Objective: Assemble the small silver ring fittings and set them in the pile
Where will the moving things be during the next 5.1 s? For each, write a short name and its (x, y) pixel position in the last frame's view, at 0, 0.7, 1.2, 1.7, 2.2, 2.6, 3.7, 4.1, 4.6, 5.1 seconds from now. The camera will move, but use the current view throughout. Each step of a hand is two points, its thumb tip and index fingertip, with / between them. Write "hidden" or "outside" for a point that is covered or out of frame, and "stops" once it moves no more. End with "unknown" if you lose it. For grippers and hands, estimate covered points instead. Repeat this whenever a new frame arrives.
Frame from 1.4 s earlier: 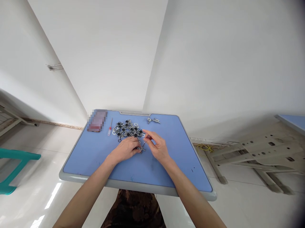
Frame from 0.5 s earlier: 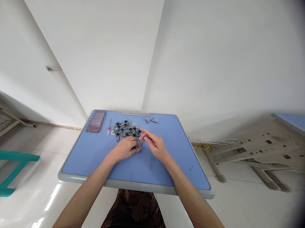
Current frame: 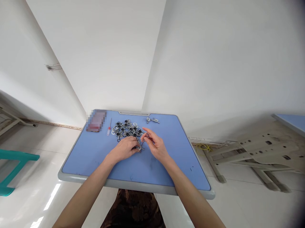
small screwdriver with clear and red handle: (144, 139) (145, 139) (145, 139) (145, 140) (144, 139) (145, 138) (140, 143) (139, 140) stops
right hand: (146, 138)/(142, 128) (145, 139)/(143, 127) (145, 137)/(145, 131) (144, 138)/(140, 132) (145, 138)/(140, 129) (146, 138)/(143, 128) (139, 145)/(135, 140) (141, 143)/(136, 136) (143, 141)/(139, 134) (142, 141)/(137, 134)

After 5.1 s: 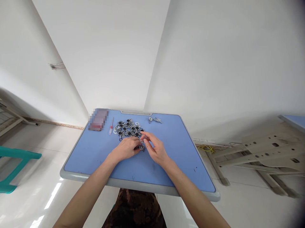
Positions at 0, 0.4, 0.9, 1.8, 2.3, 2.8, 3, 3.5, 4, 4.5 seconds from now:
small screwdriver with clear and red handle: (142, 138) (143, 137) (142, 138) (143, 139) (144, 138) (146, 138) (152, 137) (148, 143) hidden hidden
right hand: (145, 141)/(140, 133) (145, 140)/(141, 131) (144, 141)/(140, 132) (143, 141)/(140, 132) (144, 139)/(140, 130) (147, 137)/(144, 129) (150, 134)/(147, 129) (145, 145)/(144, 145) stops

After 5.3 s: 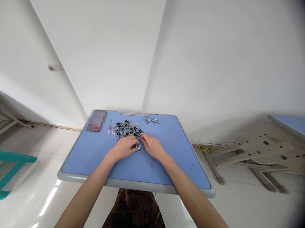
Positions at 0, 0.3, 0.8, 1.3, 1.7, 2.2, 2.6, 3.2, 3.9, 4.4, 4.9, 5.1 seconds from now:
small screwdriver with clear and red handle: hidden hidden hidden hidden hidden hidden hidden hidden (148, 140) (149, 142) (143, 138) (141, 138)
left hand: (138, 148)/(139, 146) (137, 147)/(137, 147) (136, 144)/(137, 147) (133, 145)/(136, 148) (134, 146)/(136, 148) (133, 147)/(135, 150) (132, 145)/(135, 146) (134, 145)/(136, 147) (133, 147)/(136, 145) (135, 146)/(139, 142) stops
right hand: (143, 139)/(141, 141) (144, 142)/(142, 143) (140, 148)/(140, 147) (140, 148)/(140, 148) (142, 147)/(142, 149) (142, 147)/(143, 150) (142, 147)/(143, 149) (142, 146)/(143, 149) (145, 142)/(142, 143) (148, 132)/(146, 141) (144, 136)/(142, 137) (142, 138)/(139, 138)

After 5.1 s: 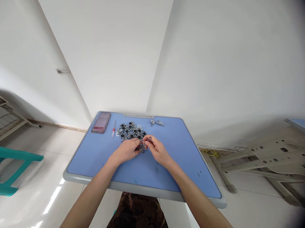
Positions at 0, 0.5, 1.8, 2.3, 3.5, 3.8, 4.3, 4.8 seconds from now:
small screwdriver with clear and red handle: (145, 141) (144, 142) (143, 141) (143, 141) (147, 140) (153, 142) hidden hidden
right hand: (146, 141)/(143, 141) (145, 143)/(141, 141) (144, 144)/(140, 136) (144, 144)/(140, 136) (150, 139)/(148, 132) (150, 144)/(149, 143) (143, 152)/(144, 150) (144, 152)/(144, 149)

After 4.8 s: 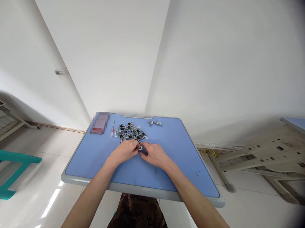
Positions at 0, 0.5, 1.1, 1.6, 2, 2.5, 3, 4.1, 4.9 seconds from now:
small screwdriver with clear and red handle: hidden hidden hidden hidden (153, 142) (156, 142) (147, 142) (143, 141) (143, 141)
left hand: (136, 148)/(137, 150) (135, 148)/(137, 150) (136, 146)/(137, 149) (136, 147)/(138, 147) (138, 152)/(139, 145) (139, 151)/(142, 147) (140, 152)/(141, 148) (141, 150)/(141, 148) (141, 150)/(141, 148)
right hand: (143, 152)/(143, 150) (142, 152)/(143, 149) (141, 152)/(143, 150) (142, 152)/(142, 149) (150, 145)/(146, 142) (152, 136)/(150, 137) (147, 141)/(144, 141) (144, 144)/(141, 137) (145, 143)/(140, 135)

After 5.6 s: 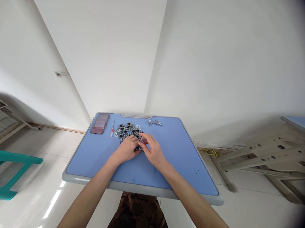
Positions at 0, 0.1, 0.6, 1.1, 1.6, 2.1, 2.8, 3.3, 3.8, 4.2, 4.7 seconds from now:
small screwdriver with clear and red handle: (142, 140) (142, 139) (149, 138) (150, 138) (148, 144) hidden hidden hidden hidden hidden hidden
small silver ring fitting: (141, 149) (142, 148) (141, 148) (141, 148) (141, 146) (140, 147) (142, 144) (146, 140) stops
left hand: (140, 149)/(140, 148) (140, 149)/(141, 148) (139, 149)/(140, 147) (138, 148)/(139, 150) (137, 147)/(139, 149) (136, 146)/(139, 149) (136, 142)/(138, 144) (133, 141)/(135, 142) (132, 139)/(136, 139) (132, 138)/(136, 138) (135, 139)/(138, 140)
right hand: (142, 142)/(139, 134) (143, 141)/(140, 133) (148, 136)/(149, 130) (148, 136)/(148, 130) (145, 147)/(141, 143) (142, 148)/(141, 147) (140, 145)/(140, 144) (146, 141)/(145, 139) stops

